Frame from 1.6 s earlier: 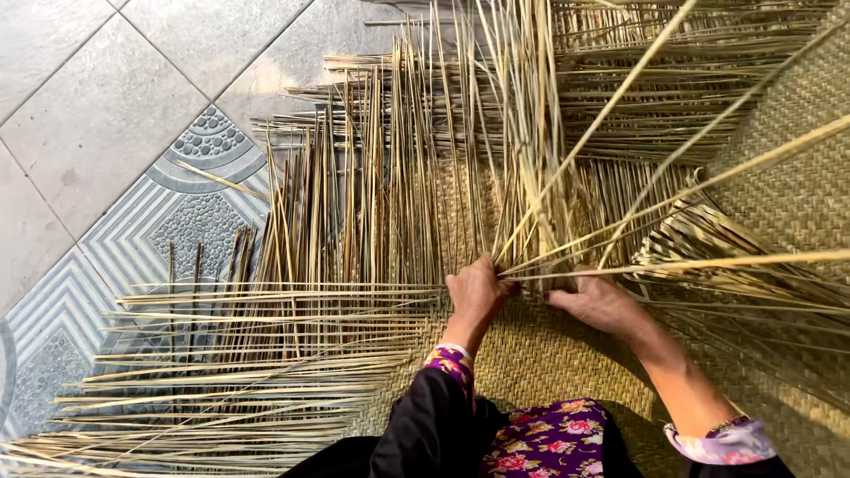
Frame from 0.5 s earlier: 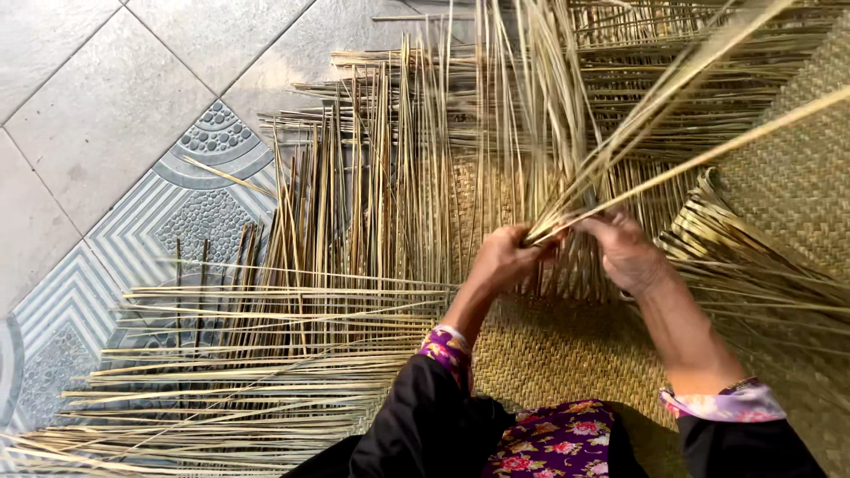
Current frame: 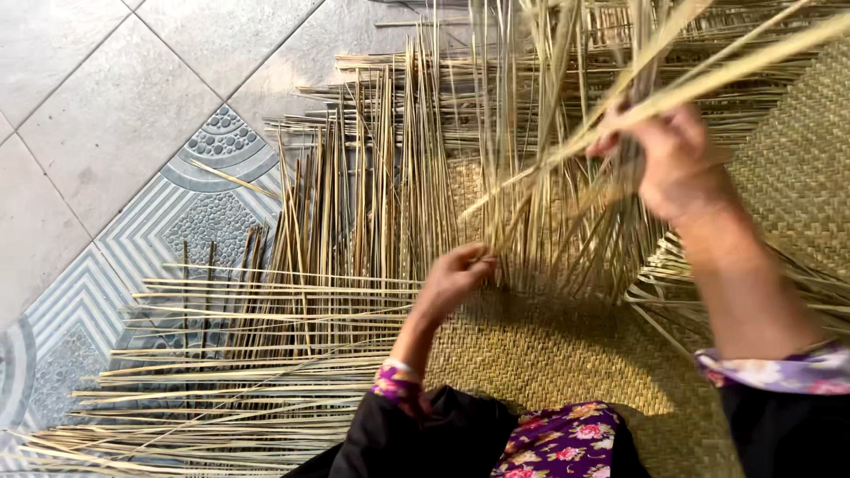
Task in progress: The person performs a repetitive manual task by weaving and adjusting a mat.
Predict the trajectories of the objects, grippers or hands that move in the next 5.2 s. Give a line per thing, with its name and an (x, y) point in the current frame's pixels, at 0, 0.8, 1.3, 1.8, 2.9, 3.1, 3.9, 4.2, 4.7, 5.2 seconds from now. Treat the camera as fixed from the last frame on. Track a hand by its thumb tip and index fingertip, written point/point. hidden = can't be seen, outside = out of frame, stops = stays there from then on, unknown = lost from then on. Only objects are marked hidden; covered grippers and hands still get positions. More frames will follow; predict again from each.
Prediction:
bunch of long dried reed strands: (598, 146) (541, 170) (513, 178) (517, 175) stops
left hand: (494, 267)/(500, 260) (378, 270)/(375, 258) (451, 279)/(453, 275) (453, 288)/(453, 285) (469, 277)/(458, 286) (470, 280)/(454, 287) (469, 280)/(462, 277) (464, 286)/(461, 280) (464, 285)/(468, 285) (477, 284)/(468, 283)
right hand: (612, 110)/(609, 135) (560, 287)/(554, 276) (580, 330)/(581, 306) (636, 310)/(631, 321) (586, 340)/(591, 330) (613, 318)/(602, 315) (637, 337)/(641, 341) (639, 333)/(636, 319) (679, 329)/(676, 317) (561, 316)/(546, 305)

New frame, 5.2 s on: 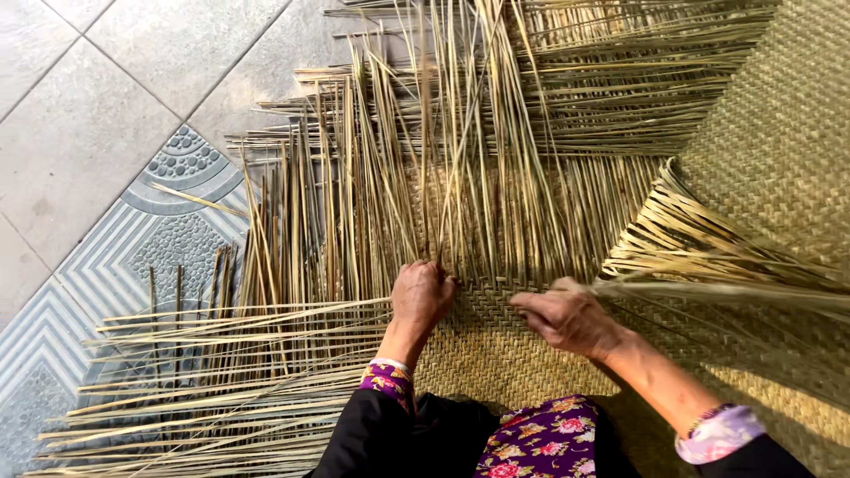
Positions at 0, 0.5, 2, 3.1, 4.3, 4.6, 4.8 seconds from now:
bunch of long dried reed strands: (481, 173) (484, 177) (495, 178) (496, 181) (496, 174) stops
left hand: (449, 285)/(440, 285) (444, 286)/(451, 287) (450, 268)/(447, 283) (460, 284)/(455, 294) (464, 276)/(453, 283) (471, 281)/(466, 285) (474, 275)/(466, 285)
right hand: (529, 310)/(515, 301) (585, 280)/(576, 279) (574, 274)/(568, 277) (560, 277)/(566, 288) (541, 270)/(553, 287) (547, 269)/(558, 279) (540, 270)/(553, 283)

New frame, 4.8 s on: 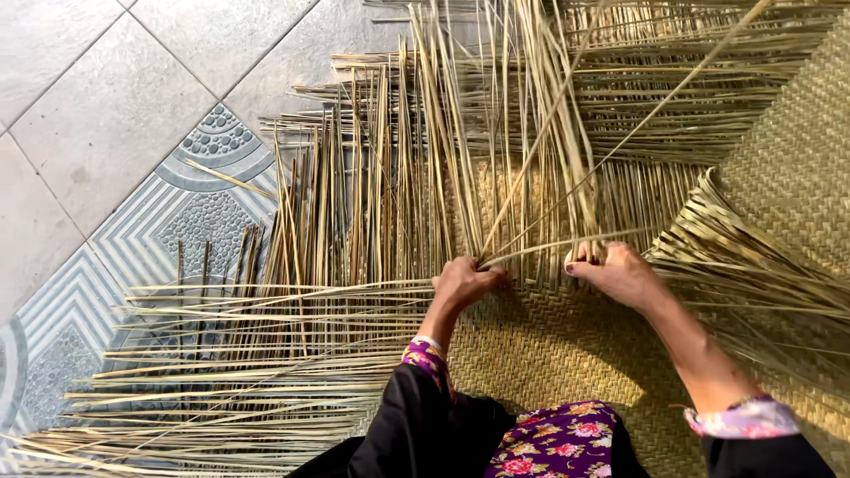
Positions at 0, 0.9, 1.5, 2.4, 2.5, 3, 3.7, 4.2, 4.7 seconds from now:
bunch of long dried reed strands: (538, 173) (537, 177) (522, 180) (569, 141) (577, 143) (628, 149) (525, 173) stops
left hand: (503, 273)/(493, 284) (518, 281)/(505, 287) (508, 297)/(503, 282) (559, 265)/(568, 279) (542, 265)/(553, 269) (435, 273)/(437, 262) (450, 266)/(446, 263) (455, 281)/(458, 280) (451, 279)/(454, 269)
right hand: (573, 273)/(584, 288) (551, 277)/(572, 286) (537, 266)/(554, 284) (571, 208)/(568, 221) (563, 176)/(566, 196) outside (540, 341)/(544, 302) (617, 298)/(609, 313) (595, 312)/(588, 319)

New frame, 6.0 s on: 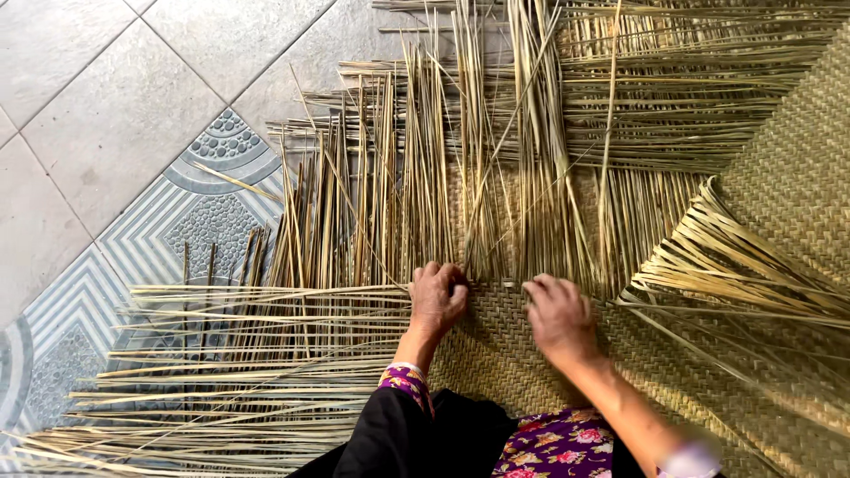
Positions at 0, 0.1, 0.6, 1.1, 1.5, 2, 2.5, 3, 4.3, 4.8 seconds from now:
bunch of long dried reed strands: (525, 179) (525, 179) (531, 183) (534, 186) (536, 188) (549, 181) (540, 186) (548, 192) stops
left hand: (462, 287)/(459, 284) (466, 285)/(458, 282) (466, 278)/(463, 282) (472, 281)/(462, 285) (479, 281)/(472, 286) (488, 286)/(483, 282) (492, 282)/(475, 288) (498, 281)/(497, 273) (500, 291)/(493, 282) (498, 293)/(492, 284)
right hand: (530, 305)/(527, 282) (522, 326)/(523, 295) (621, 321)/(611, 324) (670, 275)/(650, 273) (607, 282)/(604, 292) (634, 269)/(631, 286) (624, 293)/(623, 295) (620, 298)/(620, 301) (603, 303)/(602, 297) (611, 304)/(610, 304)

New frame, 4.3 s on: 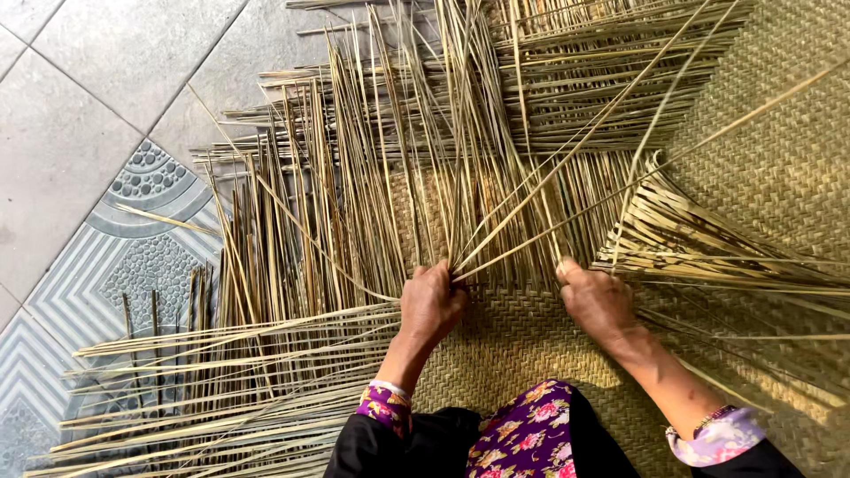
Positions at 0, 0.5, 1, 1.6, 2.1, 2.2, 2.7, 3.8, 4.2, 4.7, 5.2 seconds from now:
bunch of long dried reed strands: (498, 193) (495, 192) (489, 194) (489, 195) (477, 186) (472, 187) (490, 184) (502, 184) (498, 177) (502, 174) (501, 181)
left hand: (459, 297)/(451, 288) (458, 298)/(451, 290) (451, 296)/(447, 289) (446, 302)/(447, 298) (442, 297)/(450, 292) (440, 296)/(448, 290) (455, 287)/(448, 295) (471, 283)/(457, 289) (467, 281)/(458, 291) (467, 280)/(462, 285) (484, 286)/(469, 289)
right hand: (563, 292)/(563, 285) (568, 296)/(569, 295) (575, 284)/(561, 277) (569, 278)/(569, 279) (566, 289)/(572, 296) (565, 286)/(572, 293) (561, 293)/(557, 293) (543, 283)/(562, 289) (541, 288)/(563, 301) (529, 277)/(542, 280) (523, 285)/(541, 303)

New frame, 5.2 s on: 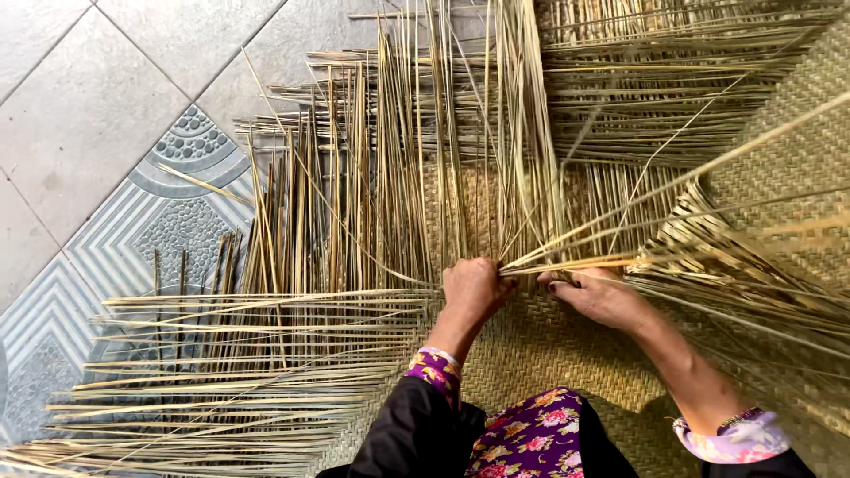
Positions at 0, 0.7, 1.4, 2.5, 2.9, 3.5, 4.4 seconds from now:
bunch of long dried reed strands: (534, 186) (535, 183) (560, 167) (674, 182) (499, 178) stops
left hand: (509, 286)/(492, 288) (523, 278)/(526, 270) (539, 247)/(531, 260) (406, 281)/(406, 269) (368, 274)/(365, 264) (407, 275)/(401, 261) (545, 312)/(561, 303)
right hand: (550, 289)/(565, 310) (542, 280)/(559, 282) (570, 258)/(562, 265) (717, 79)/(698, 91) unknown

